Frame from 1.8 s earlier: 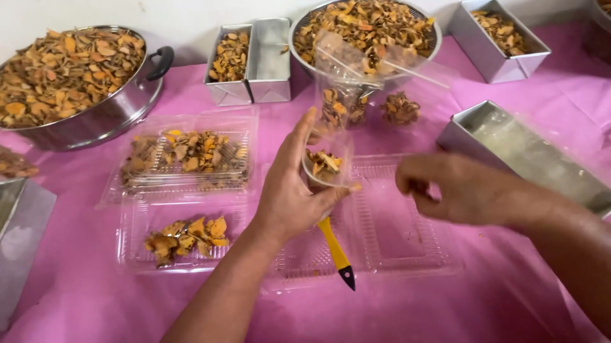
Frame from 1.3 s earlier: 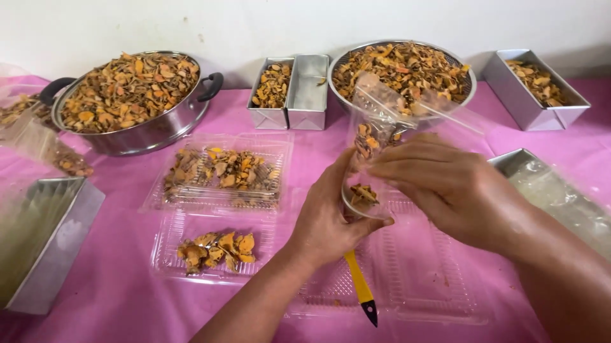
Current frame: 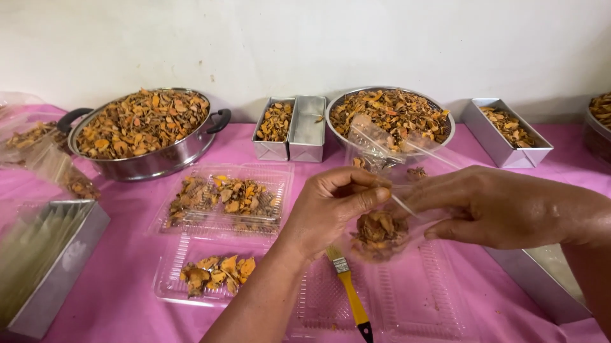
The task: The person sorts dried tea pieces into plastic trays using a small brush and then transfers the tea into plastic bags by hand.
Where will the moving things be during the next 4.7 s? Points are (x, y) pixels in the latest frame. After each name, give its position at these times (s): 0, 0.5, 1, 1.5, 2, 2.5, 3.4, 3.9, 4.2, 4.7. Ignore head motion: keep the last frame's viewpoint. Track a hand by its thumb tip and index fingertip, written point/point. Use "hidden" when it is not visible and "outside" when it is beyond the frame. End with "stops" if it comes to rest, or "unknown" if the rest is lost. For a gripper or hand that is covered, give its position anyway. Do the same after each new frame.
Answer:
small clear zip bag of dried tea: (382, 227) (371, 243) (381, 239) (393, 205) (400, 216) (387, 218) (395, 216) (396, 220) (389, 225) (390, 218)
left hand: (383, 198)/(383, 190) (394, 208)/(395, 199) (401, 213)/(402, 208) (375, 182)/(378, 180) (383, 194)/(385, 185) (386, 198)/(383, 188) (392, 206)/(390, 200) (395, 212)/(402, 201) (394, 207)/(397, 200) (388, 209)/(391, 211)
right hand: (426, 235)/(388, 218) (417, 243)/(368, 236) (421, 244)/(382, 248) (436, 200)/(428, 189) (429, 187)/(425, 179) (404, 204)/(403, 176) (417, 215)/(408, 200) (404, 211)/(402, 209) (400, 212)/(398, 206) (402, 209)/(408, 215)

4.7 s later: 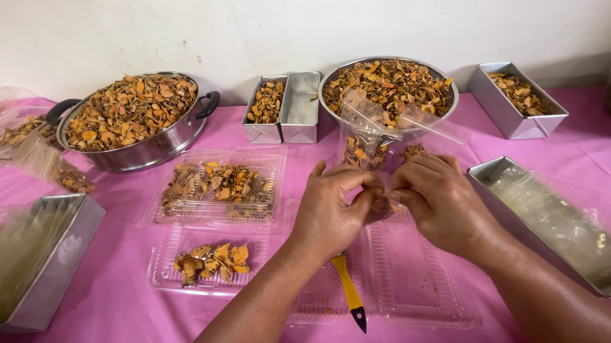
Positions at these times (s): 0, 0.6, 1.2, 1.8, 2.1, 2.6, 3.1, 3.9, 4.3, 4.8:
small clear zip bag of dried tea: (380, 200) (377, 199) (375, 203) (373, 189) (371, 192) (369, 189) (373, 188) (388, 199) (382, 211) (380, 211)
left hand: (377, 190)/(381, 193) (376, 185)/(374, 183) (377, 184)/(374, 183) (364, 170)/(362, 165) (361, 168)/(361, 159) (355, 168)/(356, 160) (352, 164)/(353, 163) (381, 194)/(384, 177) (388, 198)/(392, 185) (379, 209)/(362, 215)
right hand: (393, 190)/(400, 196) (396, 189)/(402, 193) (390, 191)/(391, 192) (405, 179)/(402, 177) (414, 167)/(407, 171) (412, 163)/(407, 159) (414, 157)/(414, 154) (397, 193)/(397, 191) (396, 199)/(395, 195) (393, 203)/(382, 205)

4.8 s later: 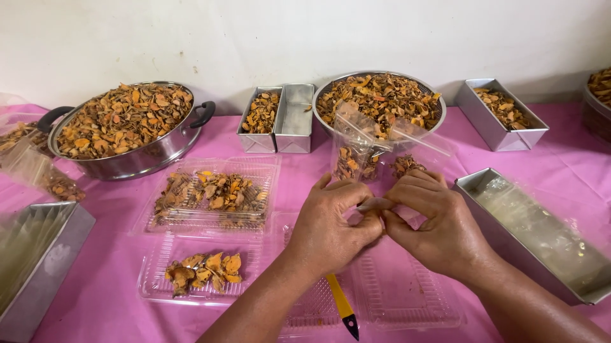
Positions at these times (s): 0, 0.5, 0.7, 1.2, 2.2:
left hand: (372, 218)/(355, 223) (370, 215)/(371, 219) (369, 213)/(367, 219) (363, 206)/(360, 212) (362, 204)/(356, 212)
right hand: (385, 212)/(374, 213) (389, 213)/(388, 209) (389, 210)/(385, 206) (398, 206)/(391, 204) (395, 202)/(388, 198)

